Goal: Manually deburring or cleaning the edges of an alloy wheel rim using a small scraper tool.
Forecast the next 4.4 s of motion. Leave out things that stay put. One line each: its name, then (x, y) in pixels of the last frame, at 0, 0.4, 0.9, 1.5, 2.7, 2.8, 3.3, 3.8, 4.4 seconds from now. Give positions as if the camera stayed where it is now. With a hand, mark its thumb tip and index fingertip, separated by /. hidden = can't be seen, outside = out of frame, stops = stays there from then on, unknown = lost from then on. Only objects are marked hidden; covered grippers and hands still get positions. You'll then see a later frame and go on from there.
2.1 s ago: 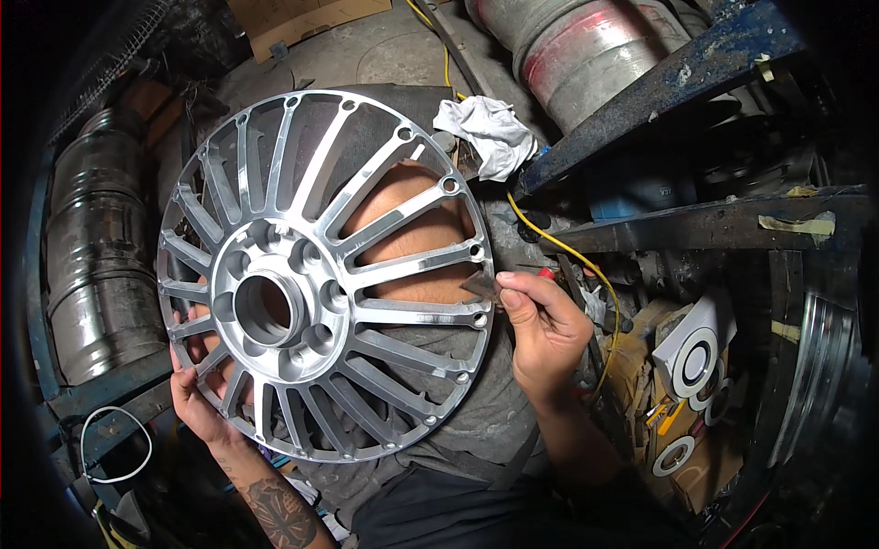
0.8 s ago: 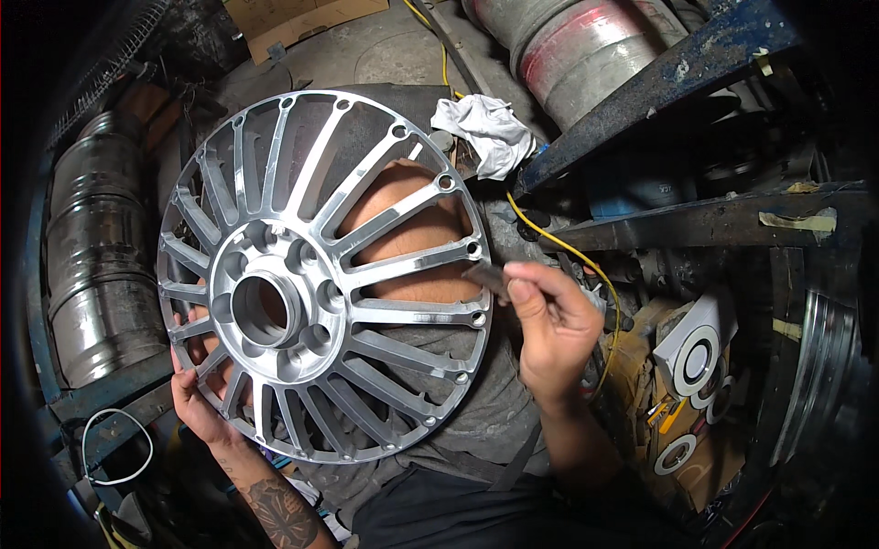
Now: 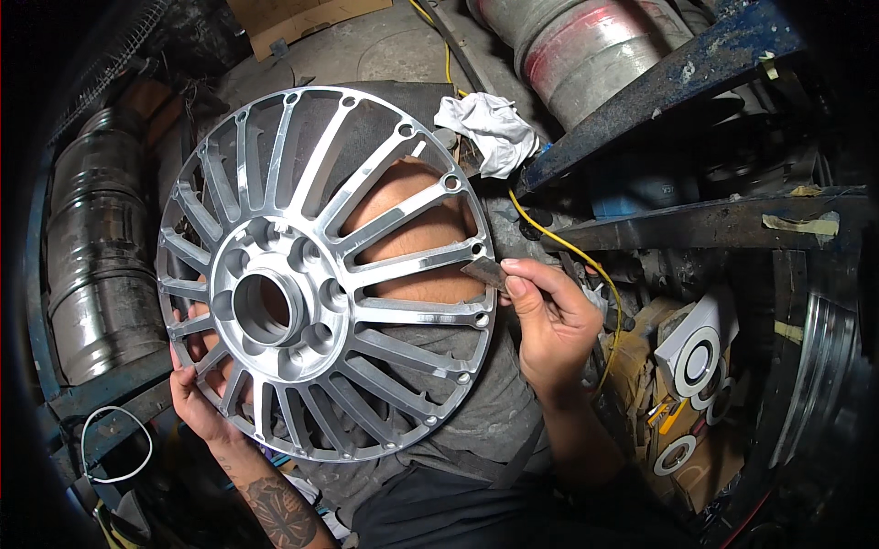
flat steel scraper blade: (488, 272) (485, 305) (492, 255) (481, 325) (510, 243) (513, 228) (521, 217) (484, 115) (473, 195)
right hand: (510, 279)/(506, 264) (510, 306)/(507, 293) (517, 262)/(509, 241) (493, 324)/(496, 311) (498, 281)/(505, 241) (501, 266)/(511, 227) (541, 230)/(526, 199) (496, 140)/(492, 113) (494, 201)/(485, 179)

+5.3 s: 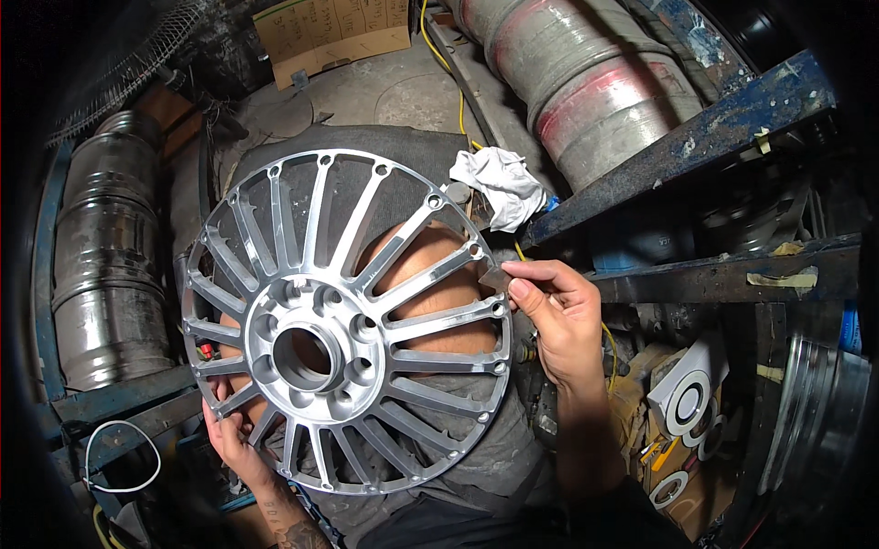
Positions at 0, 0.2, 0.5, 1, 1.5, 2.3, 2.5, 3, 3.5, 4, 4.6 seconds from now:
flat steel scraper blade: (496, 279) (497, 289) (507, 308) (506, 347) (500, 393) (502, 336) (495, 363) (492, 393) (483, 416) (516, 285) (490, 276)
left hand: (229, 414)/(212, 377) (226, 413)/(207, 378) (228, 413)/(209, 376) (227, 415)/(209, 379) (227, 415)/(210, 377) (225, 415)/(205, 367) (224, 416)/(204, 367) (225, 415)/(206, 366) (193, 416)/(178, 350) (184, 357)/(193, 323) (214, 412)/(203, 377)
right hand: (513, 284)/(507, 265) (517, 296)/(509, 275) (520, 316)/(516, 294) (520, 353)/(514, 333) (510, 394)/(510, 378) (519, 346)/(515, 324) (511, 372)/(509, 353) (499, 399)/(503, 386) (490, 421)/(495, 412) (526, 298)/(524, 272) (510, 281)/(501, 264)

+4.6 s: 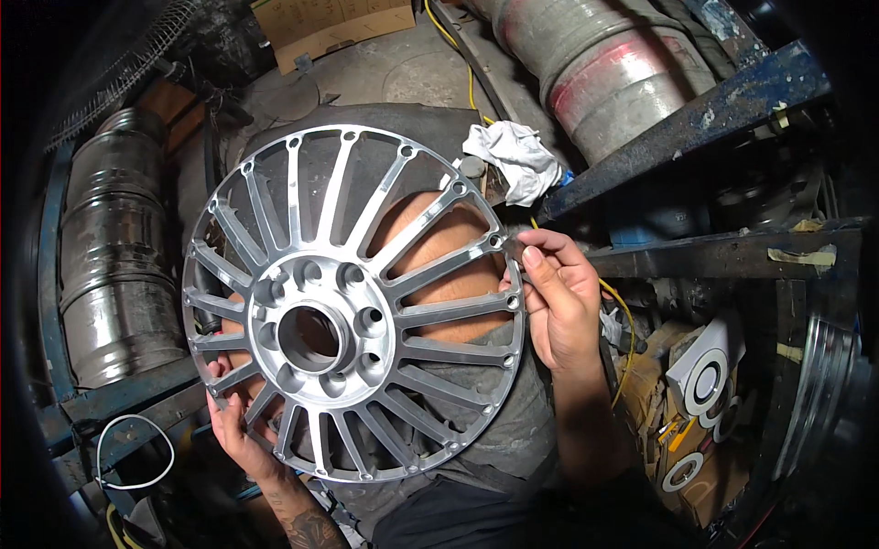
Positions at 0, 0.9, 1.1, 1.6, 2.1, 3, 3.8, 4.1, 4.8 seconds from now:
flat steel scraper blade: (514, 247) (527, 312) (528, 330) (528, 284) (521, 348) (527, 310) (525, 289) (523, 315) (525, 294)
right hand: (535, 251)/(524, 235) (542, 318)/(541, 298) (543, 330)/(541, 313) (544, 291)/(542, 271) (535, 344)/(535, 328) (544, 322)/(542, 300) (547, 293)/(542, 275) (543, 320)/(542, 305) (543, 299)/(541, 282)

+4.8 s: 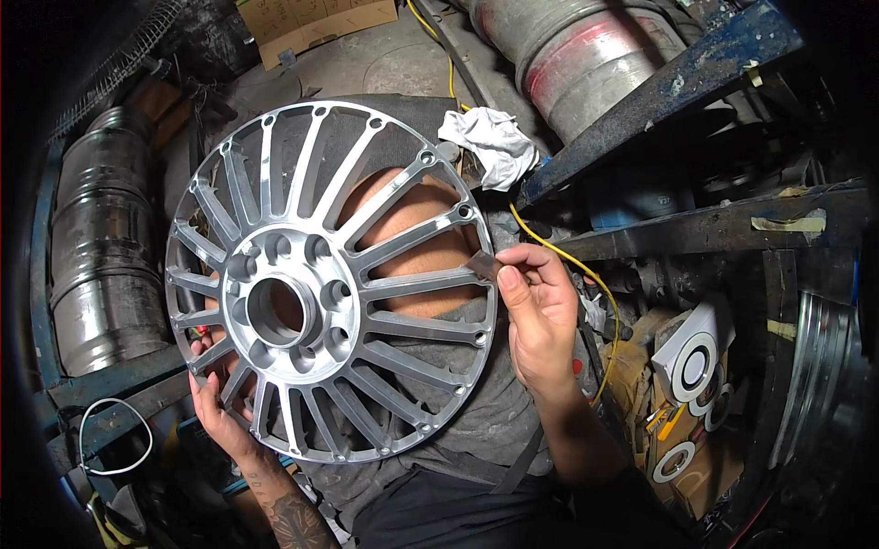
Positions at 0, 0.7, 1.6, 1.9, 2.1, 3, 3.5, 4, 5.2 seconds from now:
flat steel scraper blade: (486, 266) (520, 275) (487, 256) (486, 262) (485, 270) (540, 295) (536, 292) (536, 299) (501, 311)
right hand: (506, 270)/(504, 253) (535, 290)/(531, 257) (510, 273)/(504, 249) (509, 277)/(501, 255) (508, 284)/(501, 262) (556, 319)/(544, 299) (545, 325)/(539, 304) (537, 315)/(534, 264) (506, 324)/(505, 299)

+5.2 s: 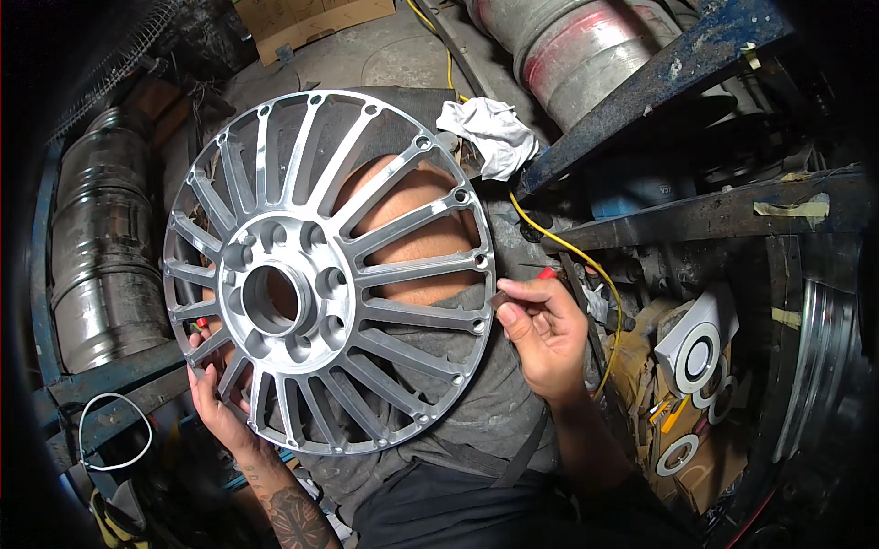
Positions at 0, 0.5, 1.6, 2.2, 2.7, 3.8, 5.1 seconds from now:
silver multi-spoke alloy wheel: (306, 280) (307, 281) (313, 279) (312, 280) (287, 277) (256, 277) (262, 317)
flat steel scraper blade: (500, 299) (491, 338) (478, 367) (461, 393) (475, 325) (541, 395) hidden
left hand: (206, 369)/(196, 335) (206, 368)/(198, 334) (207, 369)/(199, 335) (204, 371)/(193, 337) (186, 365)/(176, 293) (156, 208)/(172, 192) (148, 247)/(156, 241)
right hand: (506, 312)/(504, 287) (492, 351)/(497, 328) (480, 374)/(495, 363) (470, 394)/(477, 390) (481, 347)/(489, 329) (540, 395)/(543, 385) (524, 311)/(528, 304)

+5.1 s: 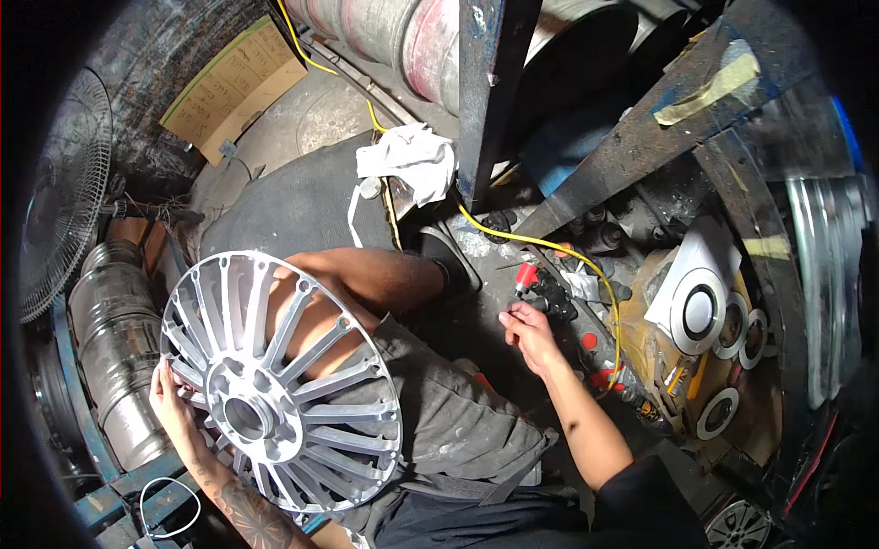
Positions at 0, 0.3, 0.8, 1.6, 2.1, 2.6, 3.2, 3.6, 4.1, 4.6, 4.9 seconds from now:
silver multi-spoke alloy wheel: (268, 394) (276, 378) (299, 358) (300, 355) (300, 354) (300, 354) (270, 376) (288, 362) (296, 356) stops
steel scraper blade with grey grip: (508, 317) (536, 360) (431, 359) (413, 347) (428, 385) (429, 410) (386, 290) (353, 218) (378, 287) (400, 331) (410, 364)
left hand: (161, 367)/(167, 359) (163, 365)/(176, 365) (177, 347)/(190, 338) (182, 375)/(190, 352) (186, 377)/(196, 355) (186, 379)/(196, 357) (186, 399)/(195, 371) (208, 436)/(210, 409) stops
right hand: (501, 319)/(504, 311) (546, 364)/(543, 359) (447, 374)/(435, 331) (425, 357)/(416, 331) (440, 394)/(433, 377) (442, 417)/(436, 402) (397, 303)/(397, 280) (367, 221)/(361, 205) (392, 292)/(378, 273) (412, 336)/(400, 316) (425, 368)/(412, 356)

